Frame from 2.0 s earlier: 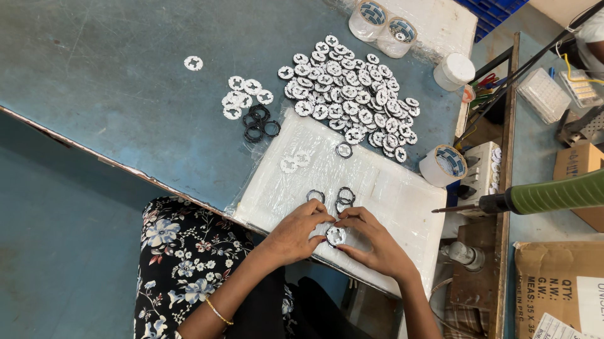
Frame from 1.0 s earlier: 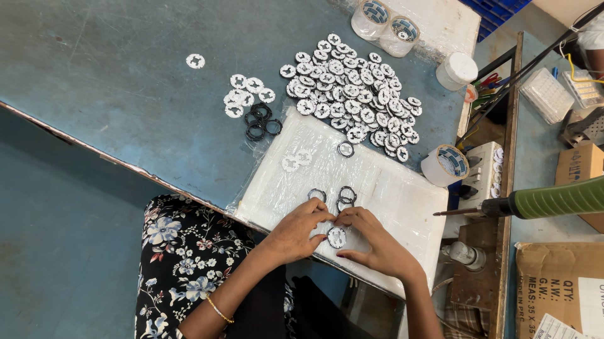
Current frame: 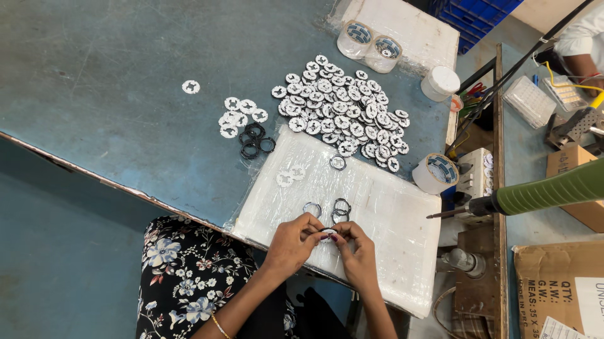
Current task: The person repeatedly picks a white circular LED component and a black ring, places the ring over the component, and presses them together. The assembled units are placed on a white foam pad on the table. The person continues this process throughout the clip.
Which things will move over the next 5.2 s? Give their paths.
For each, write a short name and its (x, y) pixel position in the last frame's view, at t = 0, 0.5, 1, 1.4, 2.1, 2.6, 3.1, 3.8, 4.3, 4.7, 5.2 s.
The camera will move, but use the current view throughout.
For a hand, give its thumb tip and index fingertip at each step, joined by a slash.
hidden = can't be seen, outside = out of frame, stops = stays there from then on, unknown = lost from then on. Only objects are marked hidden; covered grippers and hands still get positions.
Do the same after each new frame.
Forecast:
white LED disc: (327, 234) (324, 230) (340, 206) hidden hidden hidden hidden hidden hidden hidden hidden
black plastic ring: (327, 232) (324, 228) (340, 205) hidden hidden hidden hidden hidden hidden hidden hidden
white LED disc: (297, 172) (297, 172) (297, 172) (297, 172) (303, 169) (367, 240) (365, 242) (362, 244) (323, 239) stops
black plastic ring: (312, 210) (312, 210) (312, 210) (312, 210) (319, 215) (325, 235) (321, 237) (324, 241) stops
left hand: (323, 236)/(320, 230) (322, 229)/(315, 226) (326, 219)/(325, 213) (312, 208)/(315, 195) (327, 226)/(315, 204) (332, 252)/(319, 224) (320, 257)/(321, 226) stops
right hand: (334, 236)/(333, 231) (330, 234)/(329, 231) (347, 210)/(347, 209) (368, 130)/(370, 118) (306, 179)/(306, 161) (371, 255)/(362, 229) (361, 256)/(374, 236) (362, 259)/(368, 237) (330, 255)/(325, 229) stops

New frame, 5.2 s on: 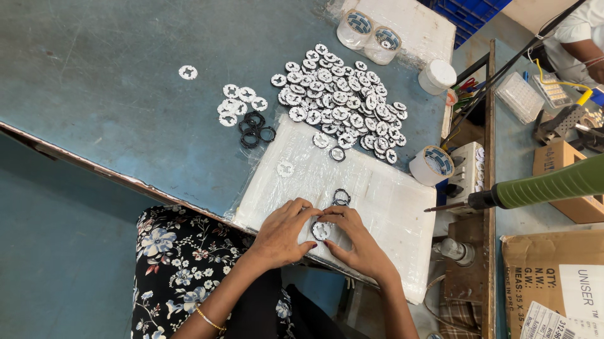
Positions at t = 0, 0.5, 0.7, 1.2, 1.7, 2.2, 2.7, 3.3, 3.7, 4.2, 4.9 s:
white LED disc: (321, 231) (321, 229) (321, 227) (319, 225) (319, 225) (318, 228) (317, 225) (321, 220) (325, 219) (356, 146) hidden
black plastic ring: (321, 232) (321, 230) (320, 228) (319, 226) (319, 226) (318, 228) (317, 225) (321, 218) (325, 216) (356, 146) hidden
left hand: (313, 248)/(317, 212) (312, 238)/(315, 210) (311, 220)/(311, 203) (312, 224)/(316, 221) (308, 219)/(317, 219) (308, 221)/(316, 221) (312, 226)/(317, 217) (318, 220)/(314, 217) (322, 220)/(318, 215) (320, 201)/(319, 200) (316, 206)/(317, 200)
right hand: (326, 246)/(319, 221) (323, 244)/(320, 220) (321, 241)/(321, 216) (317, 238)/(323, 215) (315, 239)/(322, 217) (315, 241)/(323, 221) (320, 235)/(322, 219) (328, 226)/(327, 220) (330, 223)/(329, 219) (359, 148)/(356, 148) (336, 226)/(346, 200)

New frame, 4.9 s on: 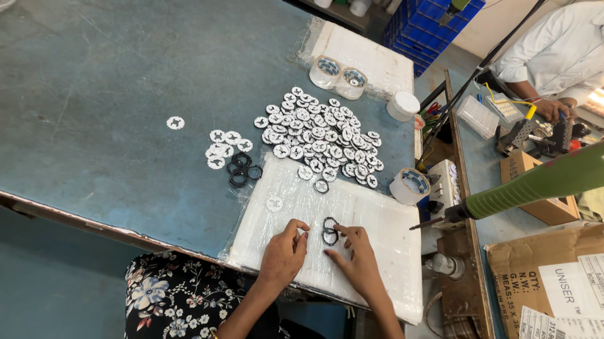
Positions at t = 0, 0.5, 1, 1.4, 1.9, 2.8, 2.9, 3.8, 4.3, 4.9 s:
white LED disc: (274, 203) (274, 203) (275, 201) (316, 215) (306, 241) (305, 242) (306, 243) (293, 249) (290, 246) (337, 151)
black plastic ring: (329, 237) (314, 238) (306, 239) (306, 236) (307, 242) (306, 243) (306, 244) (292, 247) (290, 244) (336, 150)
left hand: (305, 236)/(306, 229) (310, 236)/(314, 225) (302, 237)/(308, 230) (300, 228)/(312, 226) (300, 229)/(311, 228) (300, 233)/(311, 230) (304, 238)/(311, 230) (282, 244)/(285, 244) (283, 238)/(287, 239) (300, 223)/(301, 209)
right hand: (327, 254)/(334, 227) (312, 252)/(316, 228) (287, 208)/(268, 197) (317, 227)/(322, 208) (306, 253)/(312, 232) (308, 255)/(310, 234) (306, 255)/(309, 236) (297, 249)/(297, 246) (293, 249)/(295, 245) (339, 137)/(336, 137)

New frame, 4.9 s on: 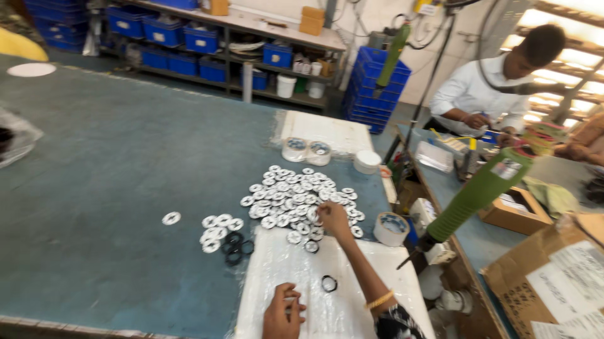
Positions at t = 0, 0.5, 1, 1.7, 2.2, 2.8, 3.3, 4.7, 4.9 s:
black plastic ring: (328, 283) (328, 283) (328, 283) (328, 283) (328, 283) (328, 283) (328, 283) (332, 312) (333, 315)
bunch of white LED discs: (218, 231) (214, 231) (215, 237) (243, 255) (263, 275) (282, 281) stops
bunch of black plastic rings: (236, 248) (234, 255) hidden hidden (277, 280) (299, 288) stops
white LED disc: hidden hidden hidden hidden hidden hidden (321, 310) (365, 324) (365, 325)
left hand: (297, 294)/(296, 278) (303, 303)/(306, 300) (200, 207)/(182, 188) (240, 250)/(232, 227) (262, 264)/(255, 240) (244, 285)/(235, 265) (314, 308)/(315, 290) (343, 336)/(329, 296) (333, 331)/(330, 306)
right hand: (316, 202)/(313, 202) (199, 242)/(200, 215) (203, 239)/(205, 222) (235, 255)/(233, 241) (273, 275)/(270, 263) (349, 290)/(344, 283) (335, 325)/(331, 301) outside/(368, 311) outside/(363, 314)

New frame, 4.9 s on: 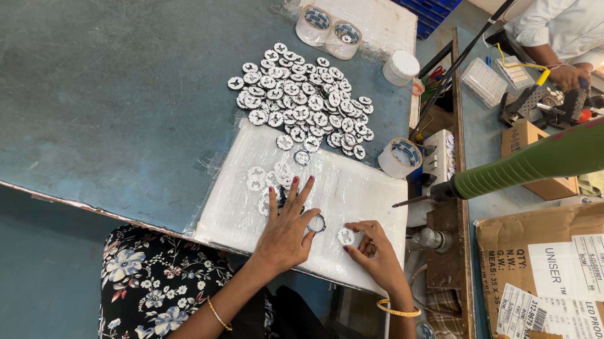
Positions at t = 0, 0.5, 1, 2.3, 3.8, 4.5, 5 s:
white LED disc: (345, 236) (334, 226) (323, 224) (318, 228) (314, 228) (310, 224) hidden
left hand: (313, 236)/(316, 214) (311, 239)/(320, 202) (302, 235)/(318, 203) (306, 224)/(313, 220) (308, 225)/(312, 220) (309, 219)/(305, 216) (295, 210)/(293, 194)
right hand: (344, 252)/(347, 227) (331, 240)/(339, 218) (321, 238)/(329, 216) (311, 240)/(324, 220) (323, 230)/(321, 222) (318, 227)/(320, 225) (327, 129)/(326, 120)

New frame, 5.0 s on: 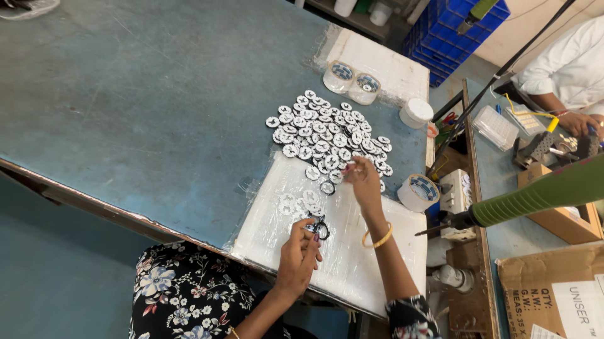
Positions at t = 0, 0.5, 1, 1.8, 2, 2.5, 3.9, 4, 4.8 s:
white LED disc: hidden (317, 210) (355, 233) (356, 241) (357, 243) (369, 250) (368, 271) (367, 271) (340, 266)
white LED disc: hidden (316, 210) (354, 232) (355, 243) (355, 243) (355, 243) (355, 243) (355, 243) hidden
black plastic ring: (322, 232) (321, 231) (327, 233) (335, 260) (335, 260) (335, 261) (336, 262) (336, 262) (340, 267)
left hand: (316, 238)/(314, 223) (311, 238)/(311, 225) (331, 246)/(320, 224) (336, 274)/(334, 247) (338, 276)/(334, 246) (336, 276)/(334, 248) (332, 278)/(335, 248) (337, 279)/(334, 246) (320, 276)/(337, 238)
right hand: (347, 166)/(346, 157) (327, 218)/(320, 210) (365, 235)/(362, 235) (360, 258)/(361, 234) (358, 258)/(360, 234) (365, 258)/(371, 244) (370, 286)/(363, 260) (369, 285)/(363, 261) (341, 281)/(341, 255)

